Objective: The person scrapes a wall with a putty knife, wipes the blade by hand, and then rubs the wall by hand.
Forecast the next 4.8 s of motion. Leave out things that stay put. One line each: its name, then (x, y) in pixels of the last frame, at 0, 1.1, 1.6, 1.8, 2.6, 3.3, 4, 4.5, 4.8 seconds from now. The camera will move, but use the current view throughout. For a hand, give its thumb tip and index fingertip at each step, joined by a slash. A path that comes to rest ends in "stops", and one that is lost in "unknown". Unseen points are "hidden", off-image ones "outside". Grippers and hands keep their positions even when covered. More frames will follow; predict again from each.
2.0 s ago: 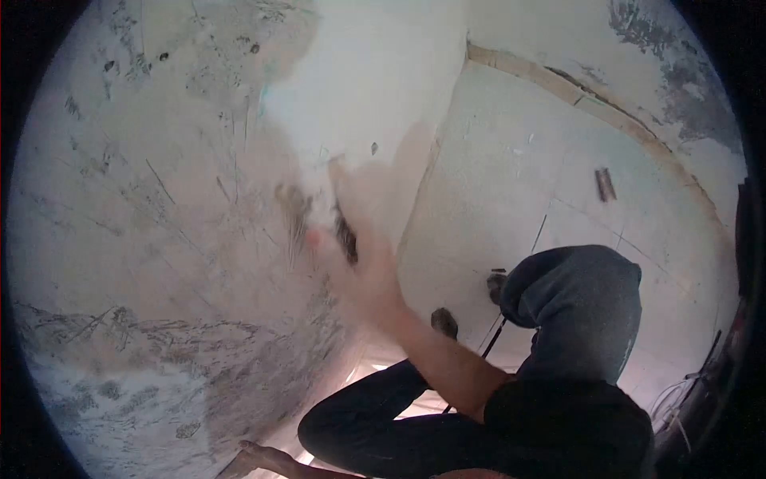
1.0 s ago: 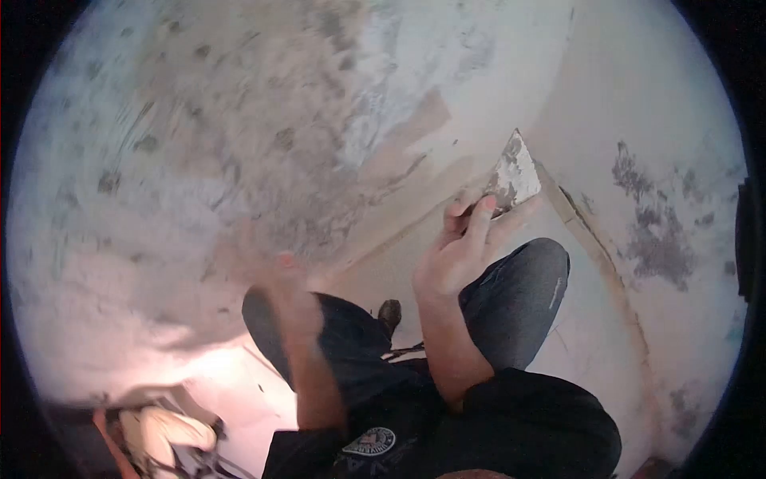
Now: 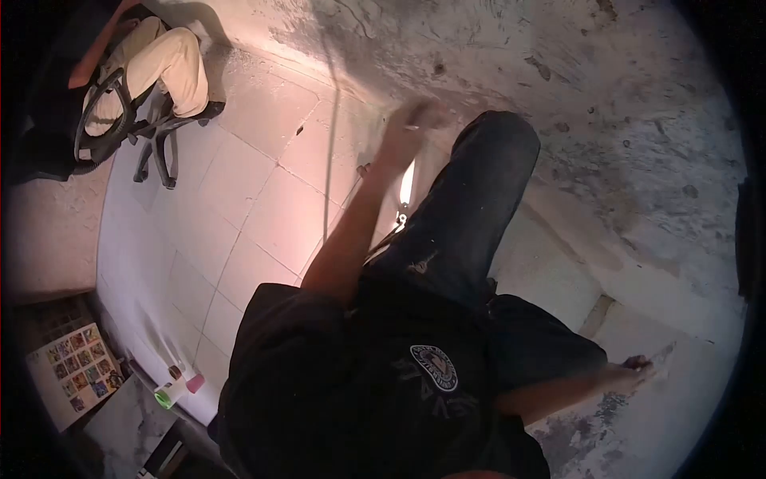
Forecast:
plaster-stained metal putty knife: (655, 363) (669, 370) (668, 366) (670, 352) (645, 323) (629, 276) (675, 310) (668, 277) (666, 275)
left hand: (433, 112)/(440, 107) (377, 155)/(379, 156) (401, 145)/(398, 143) (394, 90)/(393, 94) (595, 282)/(589, 282) (630, 274)/(620, 273) unknown
right hand: (654, 365)/(649, 359) (661, 376)/(661, 369) (661, 373)/(658, 367) (662, 358)/(659, 352) (638, 333)/(633, 329) (618, 298)/(638, 291) (675, 316)/(668, 309) (669, 282)/(664, 277) (667, 274)/(663, 282)

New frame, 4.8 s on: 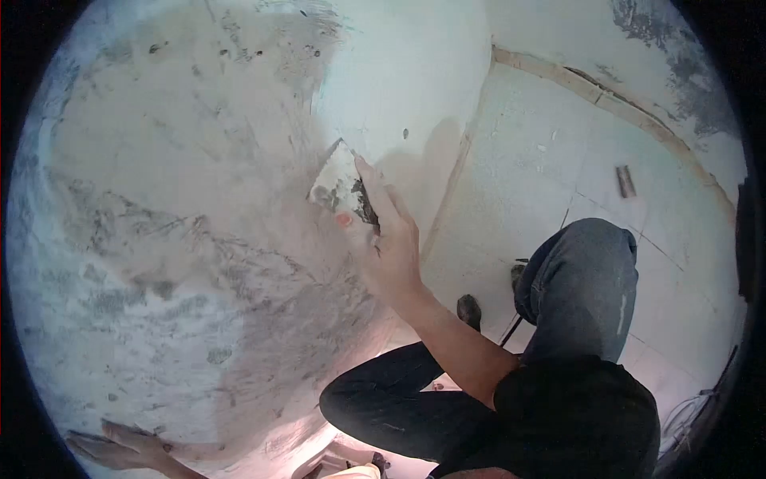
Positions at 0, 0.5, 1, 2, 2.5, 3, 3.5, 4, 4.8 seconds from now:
plaster-stained metal putty knife: (343, 188) (339, 189) (336, 185) (330, 180) (328, 190) (325, 186) (394, 153) (450, 270) (378, 344)
right hand: (336, 209)/(367, 156) (330, 209)/(363, 149) (332, 214)/(366, 152) (320, 210)/(356, 153) (312, 217)/(354, 146) (313, 214)/(353, 145) (391, 150)/(384, 135) (503, 280)/(420, 254) (385, 367)/(363, 324)

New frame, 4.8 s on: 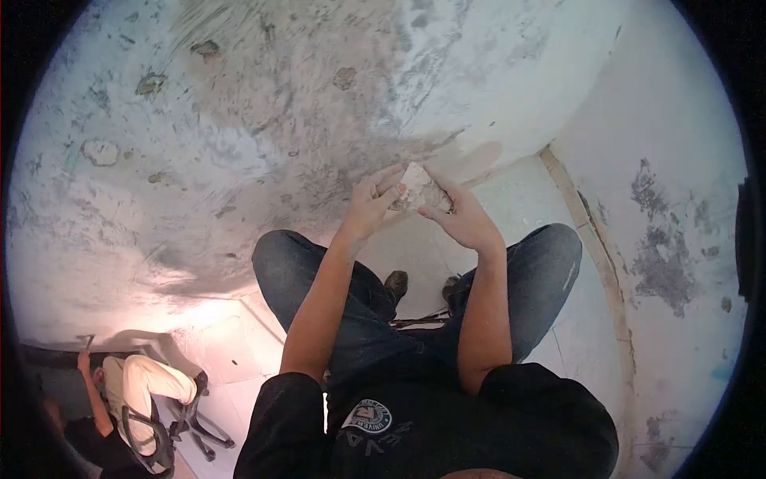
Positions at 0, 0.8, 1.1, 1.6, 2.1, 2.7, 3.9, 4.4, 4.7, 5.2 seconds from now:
plaster-stained metal putty knife: (420, 192) (406, 207) (417, 217) (383, 195) (376, 186) (383, 184) (471, 120) (470, 118) (472, 117) (477, 111)
left hand: (403, 186)/(402, 173) (386, 188)/(388, 179) (401, 195)/(404, 185) (361, 184)/(366, 180) (367, 187)/(353, 174) (374, 186)/(361, 169) (257, 65)/(210, 46) (273, 75)/(188, 51) (252, 72)/(182, 57) (251, 77)/(185, 66)
right hand: (421, 205)/(429, 168) (520, 165)/(453, 133) (490, 162)/(417, 141) (508, 166)/(442, 127) (413, 193)/(426, 161) (391, 205)/(410, 167) (462, 120)/(484, 122) (459, 120)/(486, 119) (463, 117)/(488, 118) (466, 112)/(493, 113)

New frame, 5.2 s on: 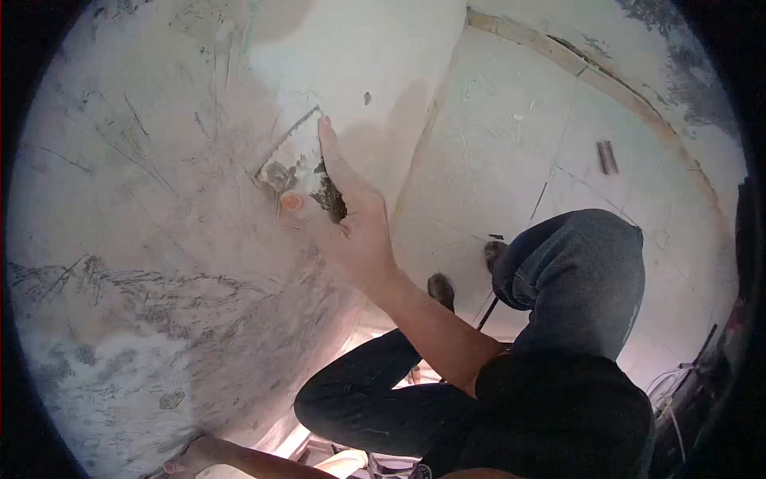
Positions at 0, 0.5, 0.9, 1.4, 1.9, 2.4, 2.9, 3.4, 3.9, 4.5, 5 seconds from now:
plaster-stained metal putty knife: (302, 165) (303, 178) (310, 159) (305, 172) (299, 155) (292, 150) (285, 154) (368, 87) (299, 193) (306, 185) (333, 149)
right hand: (288, 199)/(331, 122) (290, 212)/(333, 130) (300, 193)/(337, 121) (279, 193)/(333, 111) (287, 169)/(340, 95) (278, 185)/(329, 108) (269, 191)/(317, 114) (354, 93)/(382, 75) (283, 217)/(322, 156) (286, 213)/(335, 129) (309, 155)/(349, 109)

